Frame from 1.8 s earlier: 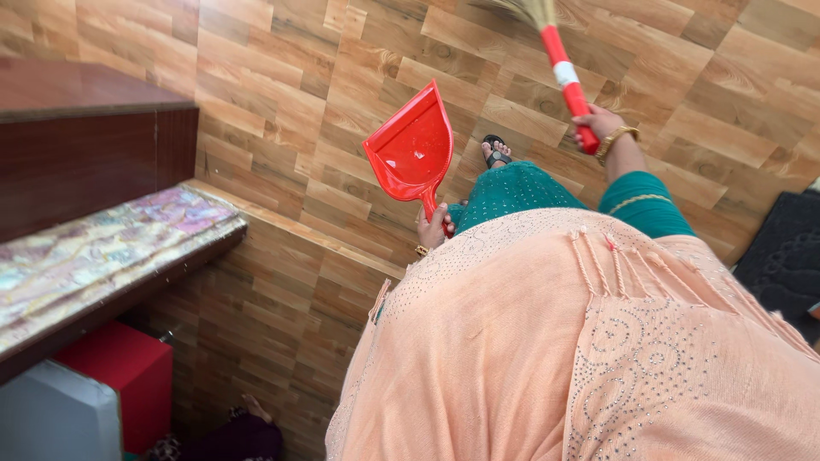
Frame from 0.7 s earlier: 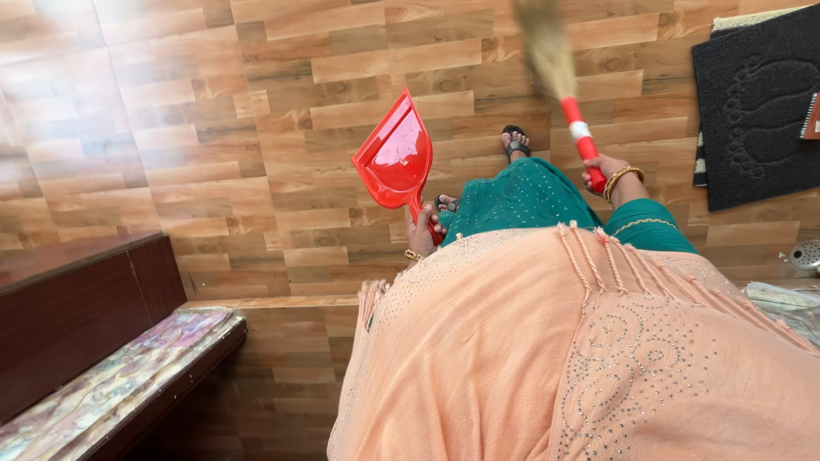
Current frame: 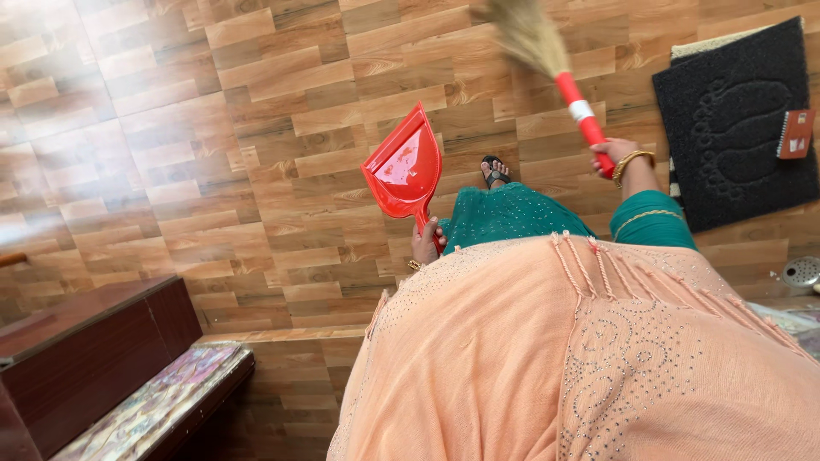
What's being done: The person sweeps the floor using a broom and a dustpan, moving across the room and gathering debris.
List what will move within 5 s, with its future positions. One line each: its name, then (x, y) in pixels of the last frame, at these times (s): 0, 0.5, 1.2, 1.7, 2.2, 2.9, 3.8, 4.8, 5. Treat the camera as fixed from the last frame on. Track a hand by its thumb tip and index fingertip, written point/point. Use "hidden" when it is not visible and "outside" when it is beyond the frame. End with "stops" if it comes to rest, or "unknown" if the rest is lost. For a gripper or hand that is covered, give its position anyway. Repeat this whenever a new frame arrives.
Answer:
red plastic dustpan: (406, 170) (414, 162) (403, 169) (398, 177) (394, 195) (376, 246) (363, 281) (346, 291) (347, 292)
grass broom with red handle: (566, 86) (546, 34) outside outside (438, 46) (509, 142) (427, 215) (311, 225) (323, 237)
left hand: (433, 219)/(429, 212) (446, 206)/(440, 202) (443, 208)/(436, 204) (442, 215)/(434, 210) (440, 225)/(434, 222) (418, 275)/(418, 274) (406, 305)/(405, 302) (393, 298)/(389, 294) (391, 293)/(390, 290)
right hand: (587, 144)/(590, 138) (557, 92)/(561, 89) (550, 39)/(561, 38) (544, 4)/outside (479, 85)/(477, 77) (514, 180)/(526, 174) (445, 237)/(451, 229) (377, 229)/(374, 215) (395, 213)/(383, 205)

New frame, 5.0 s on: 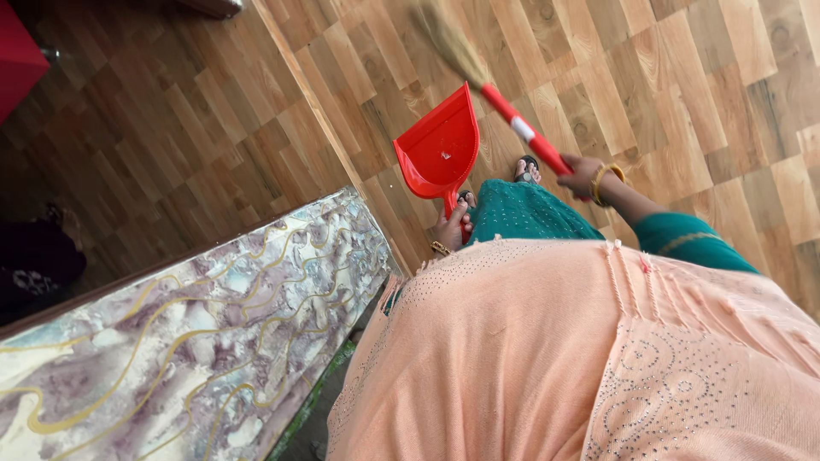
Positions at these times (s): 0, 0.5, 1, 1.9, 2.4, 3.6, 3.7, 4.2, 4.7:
red plastic dustpan: (439, 150) (430, 166) (421, 161) (369, 109) (357, 106) (352, 50) (354, 46) (351, 54) (348, 68)
grass broom with red handle: (496, 99) (488, 69) (493, 83) (490, 12) (436, 28) outside outside outside outside
left hand: (462, 204)/(460, 197) (466, 210)/(460, 208) (457, 204)/(450, 198) (394, 160)/(392, 156) (383, 156)/(382, 152) (387, 95)/(384, 93) (391, 88)/(389, 88) (392, 84)/(391, 87) (392, 89)/(388, 93)
right hand: (559, 182)/(556, 160) (537, 120)/(536, 103) (538, 116)/(542, 112) (488, 79)/(499, 70) (461, 74)/(466, 75) (477, 9)/outside (472, 7)/(476, 1) outside outside

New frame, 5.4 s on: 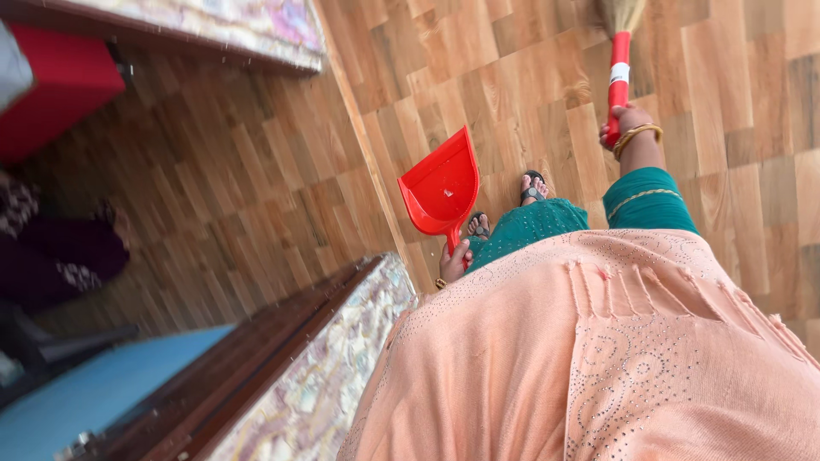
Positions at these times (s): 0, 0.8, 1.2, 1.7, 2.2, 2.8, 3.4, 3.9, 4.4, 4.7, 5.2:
red plastic dustpan: (441, 188) (478, 193) (503, 203) (555, 215) (582, 225) (581, 224) (595, 234) (562, 265) (545, 281) (545, 289) (552, 305)
grass broom with red handle: (621, 49) (633, 248) (603, 219) (751, 303) (774, 196) outside (782, 410) (670, 320) (640, 423) (613, 358) outside
left hand: (466, 239)/(462, 231) (467, 251)/(467, 238) (486, 258)/(487, 245) (535, 271)/(534, 258) (562, 283)/(559, 273) (563, 286)/(559, 271) (562, 292)/(559, 277) (529, 316)/(529, 299) (512, 326)/(515, 310) (516, 335)/(516, 321) (525, 350)/(524, 339)
right hand: (610, 107)/(618, 99) (605, 288)/(612, 281) (577, 270)/(586, 260) (701, 327)/(704, 326) (737, 266)/(748, 252) (800, 294)/(805, 294) (734, 396)/(736, 394) (619, 367)/(627, 356) (596, 419)/(600, 419) (575, 392)/(586, 384) outside/(613, 459)

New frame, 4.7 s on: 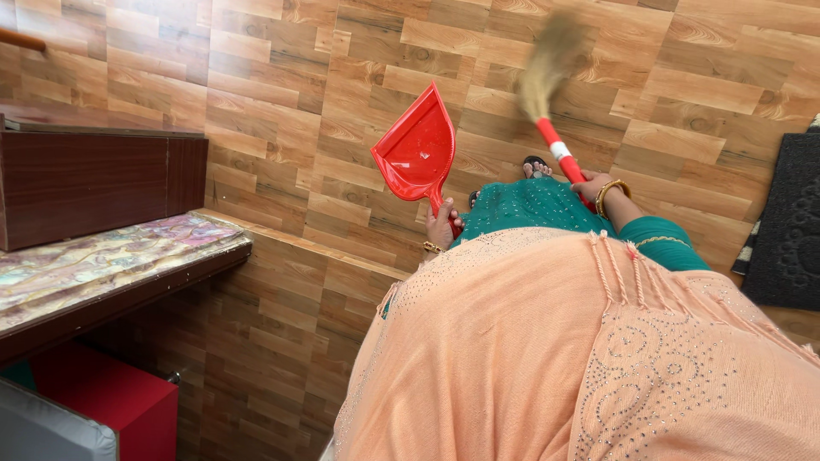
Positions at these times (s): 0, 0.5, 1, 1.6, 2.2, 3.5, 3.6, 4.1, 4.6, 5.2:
red plastic dustpan: (416, 151) (428, 151) (441, 166) (458, 156) (456, 158) (382, 210) (378, 215) (347, 209) (321, 180) (292, 152)
grass broom with red handle: (547, 131) (698, 160) (652, 37) (795, 73) outside (572, 161) (536, 160) (472, 69) (413, 66) (435, 70)
left hand: (449, 200)/(444, 195) (462, 199)/(458, 196) (480, 207)/(472, 202) (498, 199)/(489, 194) (498, 204)/(490, 200) (422, 249)/(418, 241) (418, 252)/(414, 244) (390, 239)/(387, 233) (372, 204)/(367, 201) (339, 179)/(336, 177)
right hand: (566, 186)/(569, 172) (677, 195)/(680, 189) (651, 97)/(656, 92) (746, 101)/(752, 102) (642, 55)/(639, 43) (555, 199)/(565, 194) (528, 197)/(534, 191) (495, 137)/(496, 122) (435, 105)/(441, 102) (425, 112)/(435, 112)

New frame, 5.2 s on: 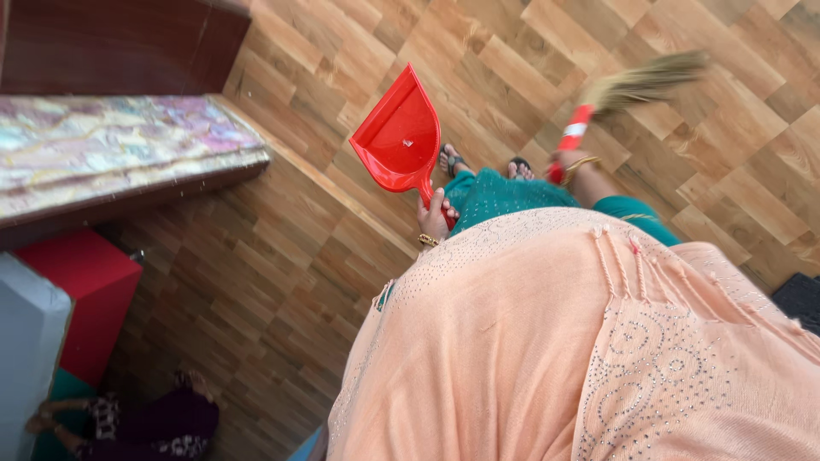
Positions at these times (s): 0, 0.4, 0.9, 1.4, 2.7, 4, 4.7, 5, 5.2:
red plastic dustpan: (400, 137) (375, 107) (356, 96) (347, 51) (346, 53) (341, 70) (312, 92) (326, 94) (330, 100)
grass broom with red handle: (582, 115) (514, 31) (515, 39) (601, 3) outside (411, 40) (412, 41) (447, 58) (489, 53)
left hand: (439, 191)/(432, 181) (410, 165)/(407, 164) (393, 151)/(393, 151) (388, 103)/(384, 98) (404, 78)/(397, 81) (397, 103)/(393, 102) (356, 142)/(352, 134) (363, 149)/(361, 141) (367, 155)/(364, 147)
right hand: (549, 153)/(556, 154) (515, 124)/(520, 105) (519, 113)/(526, 100) (563, 43)/(573, 38) outside (481, 41)/(483, 32) (436, 108)/(443, 106) (460, 112)/(462, 119) (469, 120)/(478, 114)

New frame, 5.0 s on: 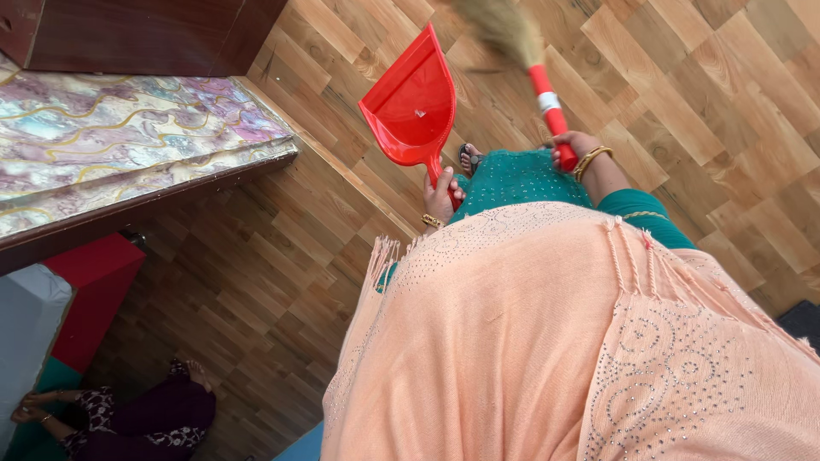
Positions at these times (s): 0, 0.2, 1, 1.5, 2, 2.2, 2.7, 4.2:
red plastic dustpan: (413, 108) (415, 115) (448, 166) (418, 159) (445, 127) (455, 119) (519, 145) (622, 149)
grass broom with red handle: (539, 79) (582, 78) (661, 206) (462, 153) (583, 266) (612, 303) (604, 239) (681, 356)
left hand: (448, 170)/(441, 159) (450, 176)/(443, 165) (475, 227)/(467, 213) (443, 222)/(437, 209) (442, 198)/(441, 187) (449, 190)/(445, 189) (499, 214)/(496, 211) (578, 218)/(577, 202)
right hand: (546, 137)/(544, 143) (550, 144)/(557, 139) (626, 239)/(633, 238) (486, 212)/(485, 196) (590, 339)/(602, 320) (585, 348)/(590, 347) (575, 306)/(581, 294) (632, 335)/(633, 334)

